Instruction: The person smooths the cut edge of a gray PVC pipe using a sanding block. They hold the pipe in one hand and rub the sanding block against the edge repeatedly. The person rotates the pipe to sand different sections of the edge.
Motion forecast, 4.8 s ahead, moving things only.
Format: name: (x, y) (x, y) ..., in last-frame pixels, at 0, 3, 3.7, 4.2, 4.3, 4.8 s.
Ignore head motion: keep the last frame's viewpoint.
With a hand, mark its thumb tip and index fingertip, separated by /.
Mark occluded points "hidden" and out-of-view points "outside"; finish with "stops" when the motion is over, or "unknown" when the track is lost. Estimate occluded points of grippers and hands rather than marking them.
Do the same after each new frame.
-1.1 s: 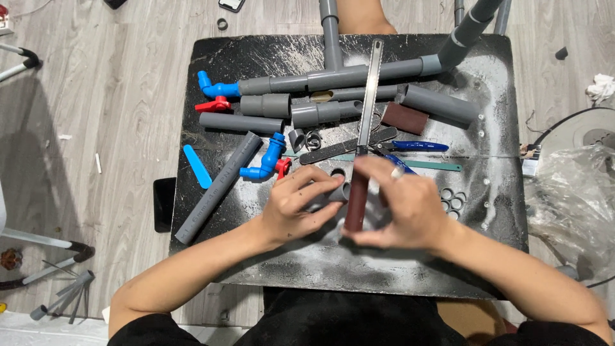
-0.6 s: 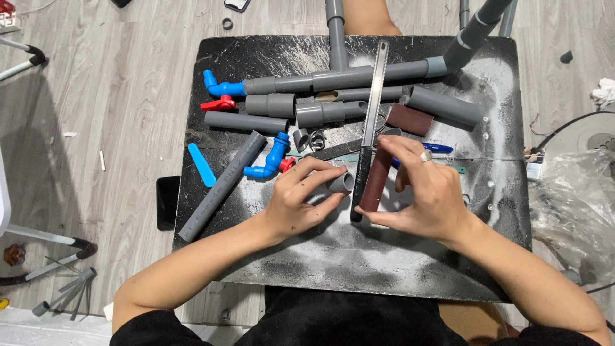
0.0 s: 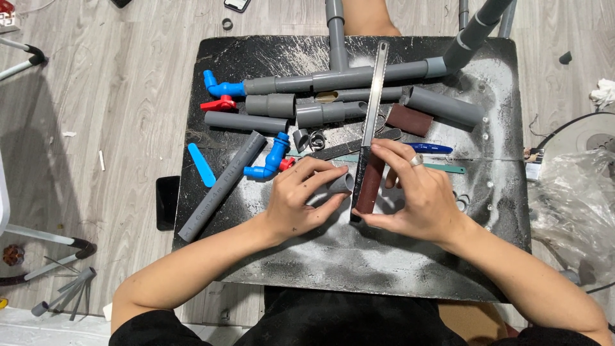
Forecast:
brown sandpaper-wrapped sanding block: (371, 180) (353, 183) (361, 191) (371, 192) (369, 191) (359, 187)
left hand: (346, 191)/(347, 171) (343, 187)/(356, 171) (350, 198)/(362, 186) (359, 207)/(372, 186) (359, 205)/(370, 184) (351, 193)/(351, 172)
right hand: (355, 212)/(372, 147) (368, 233)/(383, 202) (359, 231)/(379, 186) (365, 237)/(388, 185) (363, 234)/(385, 181) (355, 216)/(361, 179)

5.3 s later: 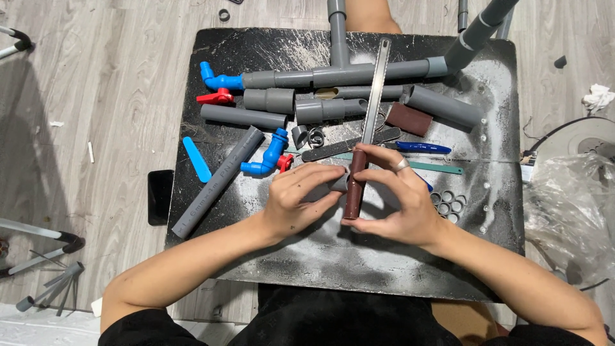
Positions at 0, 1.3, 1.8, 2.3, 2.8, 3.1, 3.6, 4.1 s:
brown sandpaper-wrapped sanding block: (355, 185) (354, 204) (357, 197) (361, 196) (369, 178) (377, 176) (376, 176) (366, 184)
short gray PVC pipe piece: (332, 185) (331, 192) (334, 194) (339, 200) (342, 198) (340, 185) (342, 184) (339, 180)
left hand: (341, 189)/(343, 176) (347, 194)/(343, 182) (347, 199)/(343, 188) (349, 205)/(345, 196) (347, 204)/(346, 192) (349, 193)/(348, 177) (349, 191)/(348, 172) (347, 187)/(348, 168)
right hand: (344, 218)/(355, 178) (344, 231)/(357, 191) (346, 232)/(361, 192) (345, 232)/(362, 192) (353, 217)/(374, 179) (363, 207)/(386, 169) (363, 206)/(385, 169) (357, 219)/(373, 178)

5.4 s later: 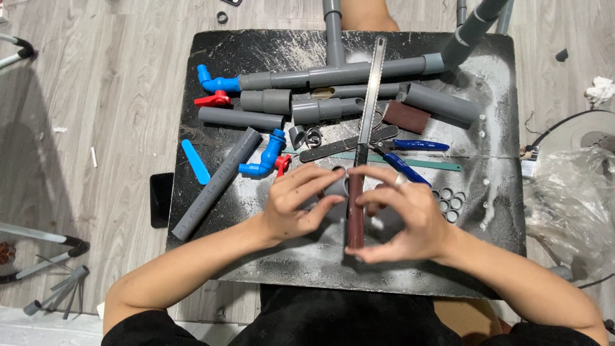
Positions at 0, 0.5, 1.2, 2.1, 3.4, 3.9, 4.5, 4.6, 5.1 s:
brown sandpaper-wrapped sanding block: (356, 211) (350, 213) (361, 188) (366, 180) (354, 190) stops
short gray PVC pipe piece: (332, 189) (330, 193) (337, 206) (337, 179) (333, 181) stops
left hand: (344, 194)/(346, 175) (343, 197)/(344, 180) (350, 210)/(349, 196) (338, 184)/(341, 169) (337, 186)/(339, 171) (337, 185)/(340, 172) (335, 187)/(336, 173) stops
right hand: (344, 245)/(358, 206) (341, 246)/(356, 200) (347, 230)/(364, 186) (354, 211)/(375, 172) (348, 221)/(361, 187) (349, 221)/(359, 188) (343, 224)/(355, 188) stops

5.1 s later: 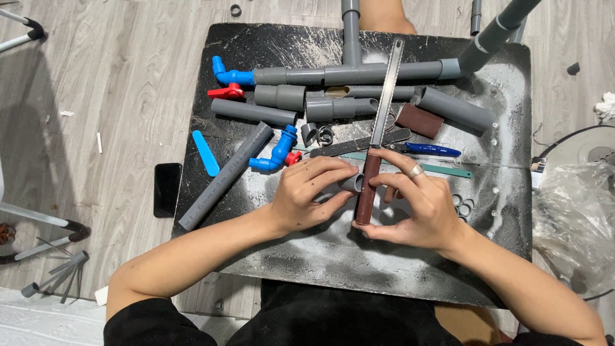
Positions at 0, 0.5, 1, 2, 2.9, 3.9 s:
right hand: (357, 220)/(373, 184) (357, 220)/(373, 185) (358, 222)/(372, 185) (357, 219)/(374, 178) (358, 221)/(376, 172) (358, 224)/(377, 181)

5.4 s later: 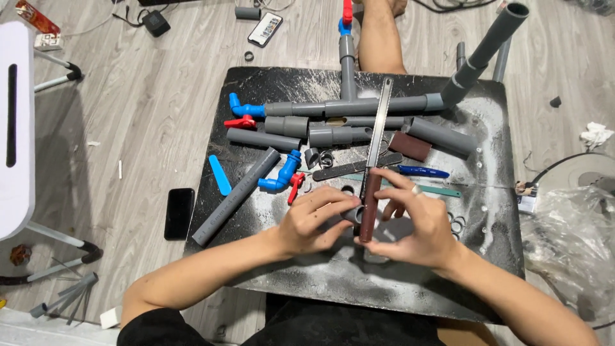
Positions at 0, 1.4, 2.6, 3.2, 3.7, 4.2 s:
brown sandpaper-wrapped sanding block: (370, 208) (365, 221) (366, 206) (371, 196) (374, 192) (365, 216)
short gray PVC pipe piece: (350, 212) (348, 213) (346, 193) (351, 201) (356, 205) (349, 199)
left hand: (354, 214)/(356, 200) (351, 218)/(355, 200) (347, 197)/(351, 184) (353, 206)/(355, 192) stops

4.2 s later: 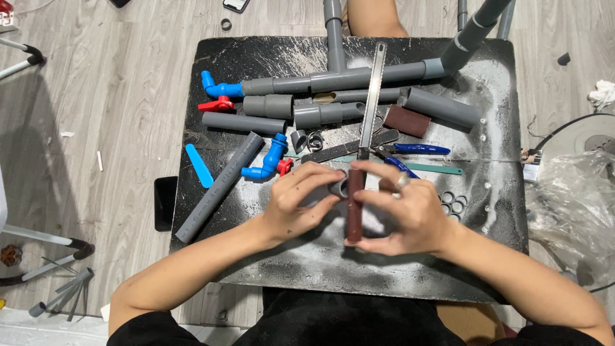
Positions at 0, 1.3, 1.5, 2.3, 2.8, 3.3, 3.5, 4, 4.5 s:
brown sandpaper-wrapped sanding block: (356, 205) (362, 198) (363, 192) (384, 180) (386, 179) (393, 162) (380, 166) (373, 182) hidden
short gray PVC pipe piece: (337, 187) (341, 197) (342, 198) (335, 185) (331, 179) (332, 162) (334, 163) (334, 154) (336, 162)
left hand: (341, 196)/(342, 182) (342, 203)/(343, 189) (342, 204)/(344, 190) (343, 192)/(343, 176) (337, 185)/(336, 153) (333, 181)/(345, 176) (339, 184)/(341, 180) (340, 189)/(346, 164) (344, 190)/(347, 169)
right hand: (351, 235)/(358, 192) (352, 238)/(360, 194) (353, 244)/(356, 199) (367, 215)/(392, 165) (368, 213)/(395, 166) (375, 190)/(404, 148) (367, 198)/(386, 155) (372, 213)/(375, 172) (356, 215)/(358, 182)

